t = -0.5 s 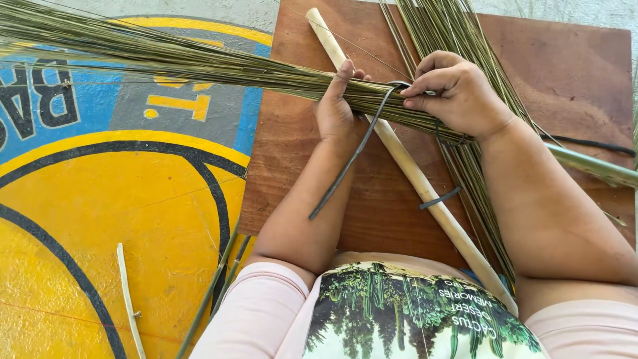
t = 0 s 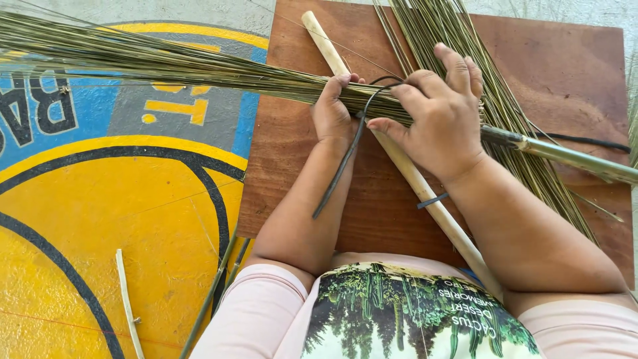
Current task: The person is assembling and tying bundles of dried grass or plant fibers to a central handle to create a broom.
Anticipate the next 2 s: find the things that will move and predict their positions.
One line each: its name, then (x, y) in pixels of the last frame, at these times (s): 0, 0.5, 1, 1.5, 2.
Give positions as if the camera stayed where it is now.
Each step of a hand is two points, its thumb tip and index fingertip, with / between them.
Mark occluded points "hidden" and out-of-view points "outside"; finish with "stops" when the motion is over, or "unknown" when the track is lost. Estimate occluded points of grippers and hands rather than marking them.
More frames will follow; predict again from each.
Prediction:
black rubber tying strip: (362, 118) (374, 137) (359, 111) (357, 98) (361, 99)
right hand: (370, 125)/(393, 97) (403, 130)/(404, 122) (360, 136)/(362, 102) (355, 79)/(365, 73) (360, 75)/(364, 76)

